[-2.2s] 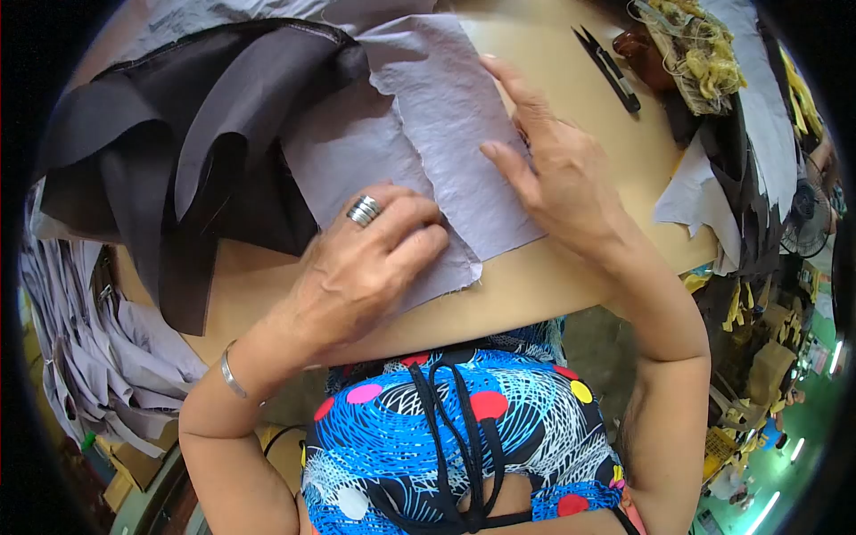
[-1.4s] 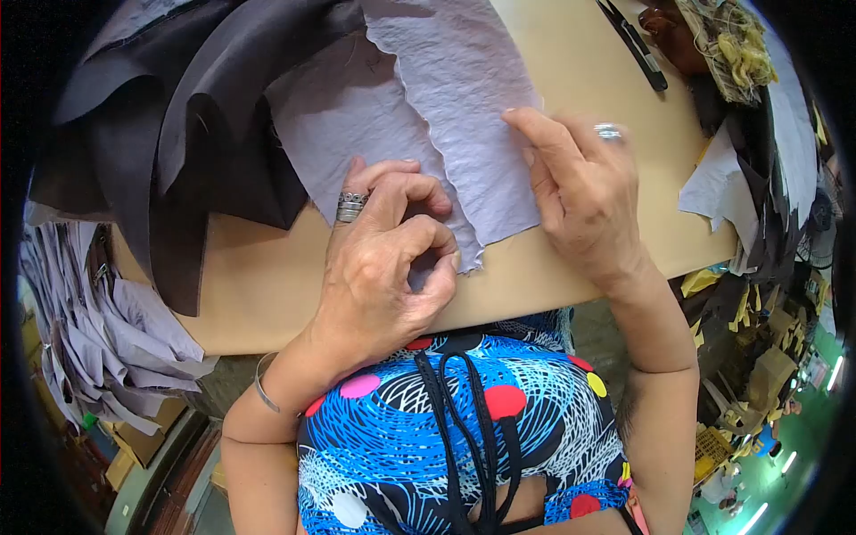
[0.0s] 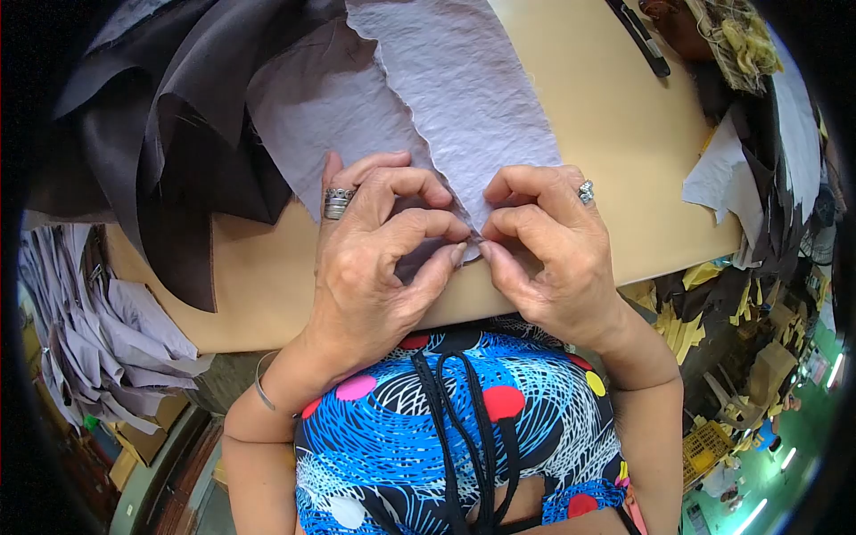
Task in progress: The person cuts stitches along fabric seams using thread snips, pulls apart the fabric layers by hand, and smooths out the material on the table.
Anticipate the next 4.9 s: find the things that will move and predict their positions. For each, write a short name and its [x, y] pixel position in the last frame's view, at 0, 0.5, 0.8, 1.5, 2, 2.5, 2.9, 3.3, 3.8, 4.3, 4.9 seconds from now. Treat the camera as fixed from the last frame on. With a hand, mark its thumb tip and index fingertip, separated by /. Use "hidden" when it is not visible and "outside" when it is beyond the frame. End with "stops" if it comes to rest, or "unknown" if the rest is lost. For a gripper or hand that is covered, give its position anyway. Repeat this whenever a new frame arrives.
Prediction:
left hand: [442, 252]/[449, 239] [453, 240]/[452, 236] [436, 228]/[438, 222] [434, 257]/[437, 247] [432, 260]/[435, 253] [437, 250]/[432, 247] [435, 248]/[432, 247] [443, 238]/[438, 231] stops
right hand: [491, 249]/[497, 233] [496, 243]/[499, 233] [500, 243]/[499, 238] [496, 241]/[489, 223] [480, 242]/[475, 224] [475, 245]/[478, 228] [466, 242]/[474, 225] [484, 233]/[492, 224] [484, 231]/[493, 228] [478, 227]/[489, 216] [481, 225]/[487, 202]

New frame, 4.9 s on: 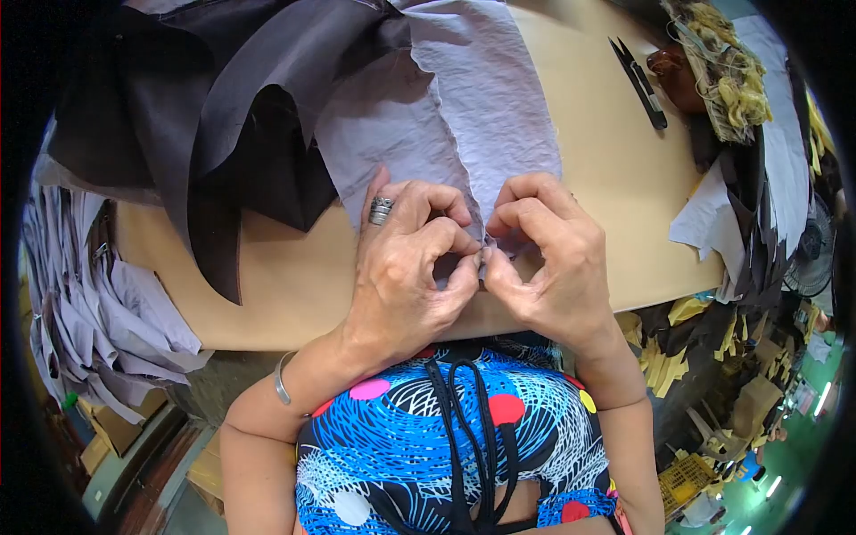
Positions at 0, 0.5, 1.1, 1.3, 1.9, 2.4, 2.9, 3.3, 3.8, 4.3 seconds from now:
lavender and black sewn fabric piece: [401, 130] [400, 128] [401, 128] [402, 128] [401, 128] [394, 127] [400, 126] [413, 131] [415, 124] [428, 110]
left hand: [465, 258]/[464, 253] [465, 268]/[461, 264] [465, 260]/[461, 249] [468, 252]/[460, 241] [462, 255]/[457, 243] [452, 250]/[449, 241] [452, 241]/[449, 237] [456, 243]/[457, 239] [453, 264]/[503, 229] [453, 264]/[499, 236]
right hand: [497, 252]/[505, 233] [489, 218]/[506, 219] [489, 241]/[497, 234] [489, 240]/[497, 235] [489, 235]/[495, 230] [480, 234]/[488, 229] [465, 210]/[495, 219] [489, 195]/[513, 206] [533, 160]/[540, 93] [542, 159]/[558, 94]

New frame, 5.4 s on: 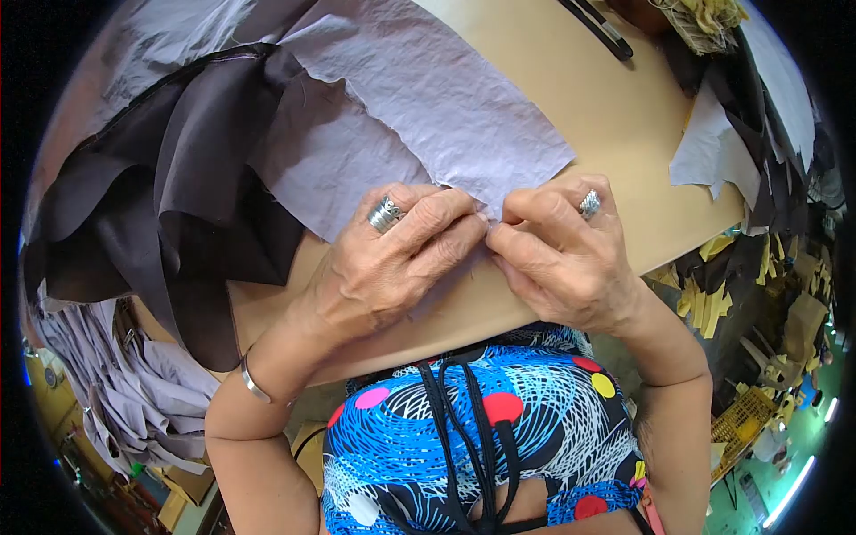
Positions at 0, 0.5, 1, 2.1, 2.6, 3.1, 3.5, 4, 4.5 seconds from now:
lavender and black sewn fabric piece: [345, 131] [343, 132] [344, 132] [346, 131] [346, 135] [348, 130] [355, 139] [363, 142] [369, 144]
black thread snips: [597, 24] [597, 24] [597, 24] [597, 24] [597, 24] [597, 24] outside [607, 65] [530, 193]
left hand: [440, 258]/[477, 220] [435, 257]/[485, 226] [433, 257]/[476, 216] [442, 278]/[499, 242] [438, 260]/[477, 209] [447, 267]/[492, 221] [469, 287]/[506, 228] [492, 300]/[516, 239] [499, 297]/[525, 239]
right hand: [507, 258]/[502, 237] [544, 157]/[544, 116] [497, 240]/[510, 225] [536, 222]/[540, 214] [522, 119]/[500, 62] [527, 99]/[508, 43] [582, 35]/outside [604, 91]/[589, 57] [550, 211]/[518, 160]

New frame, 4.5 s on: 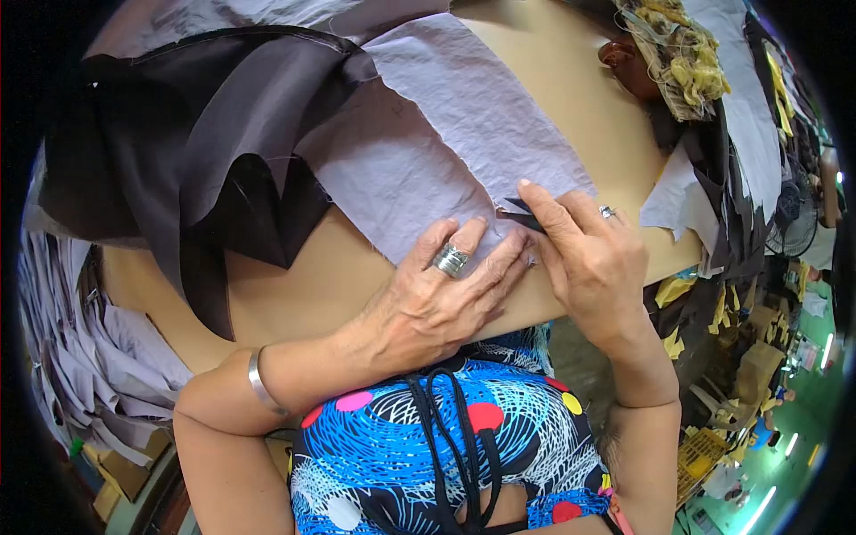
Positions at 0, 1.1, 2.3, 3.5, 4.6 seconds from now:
lavender and black sewn fabric piece: [395, 150] [389, 154] [409, 153] [414, 114] [407, 119]
black thread snips: [527, 217] [453, 148] [458, 61] [589, 89] [589, 89]
left hand: [486, 306]/[517, 255] [473, 315]/[494, 288] [486, 304]/[523, 270] [446, 223]/[492, 191] [473, 237]/[518, 206]
right hand: [543, 232]/[526, 186] [486, 178]/[457, 124] [465, 74]/[445, 30] [507, 105]/[493, 41] [519, 114]/[498, 67]

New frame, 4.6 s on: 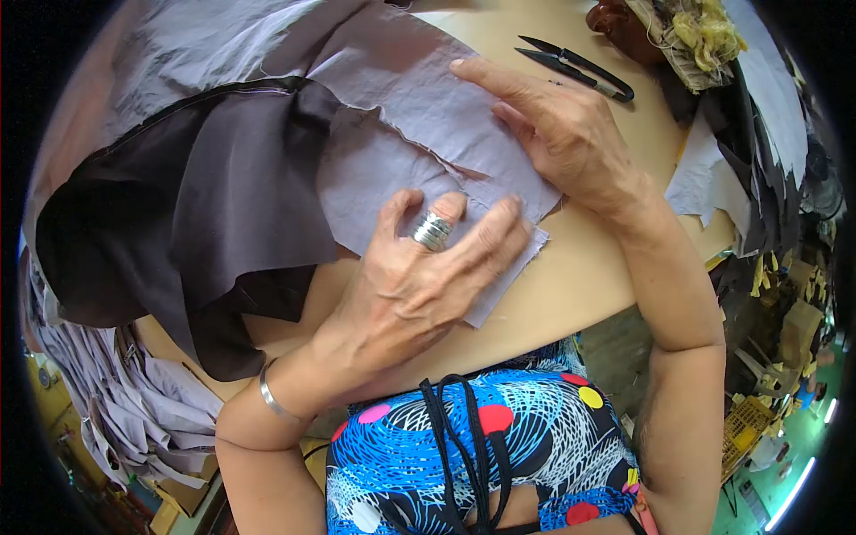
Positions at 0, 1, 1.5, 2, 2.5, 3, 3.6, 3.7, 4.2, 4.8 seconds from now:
lavender and black sewn fabric piece: [372, 154] [379, 146] stops
left hand: [466, 268]/[513, 225] [451, 247]/[478, 204] [434, 243]/[473, 204] [452, 249]/[477, 212] [460, 258]/[488, 237] [442, 228]/[459, 205] [430, 227]/[443, 185] [430, 230]/[445, 187] [429, 216]/[453, 196] [441, 226]/[452, 204]
right hand: [502, 113]/[460, 68] [476, 100]/[420, 49] [490, 112]/[438, 39] [494, 113]/[430, 50] [493, 118]/[432, 62] [492, 112]/[428, 44] [482, 111]/[425, 30] [482, 110]/[420, 44] [483, 101]/[412, 49] [487, 103]/[415, 49]

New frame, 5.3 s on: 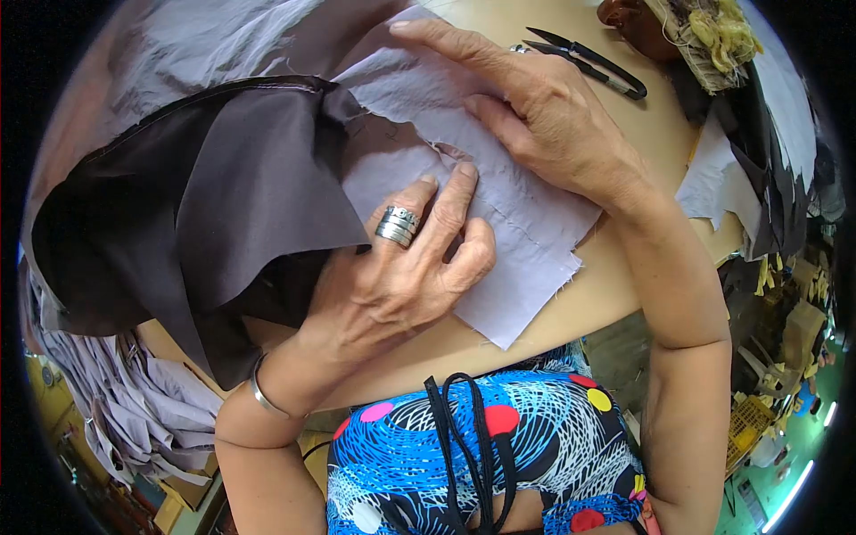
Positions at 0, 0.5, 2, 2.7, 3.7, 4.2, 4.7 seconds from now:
left hand: [453, 240]/[459, 231] [448, 255]/[471, 245] [419, 222]/[443, 201] [438, 237]/[469, 219] [428, 231]/[445, 216] [430, 221]/[448, 209] [435, 218]/[462, 190]
right hand: [477, 96]/[401, 23] [476, 97]/[391, 35] [486, 80]/[403, 6] [486, 92]/[402, 14] [475, 97]/[403, 14] [480, 97]/[410, 23] [492, 96]/[413, 30]

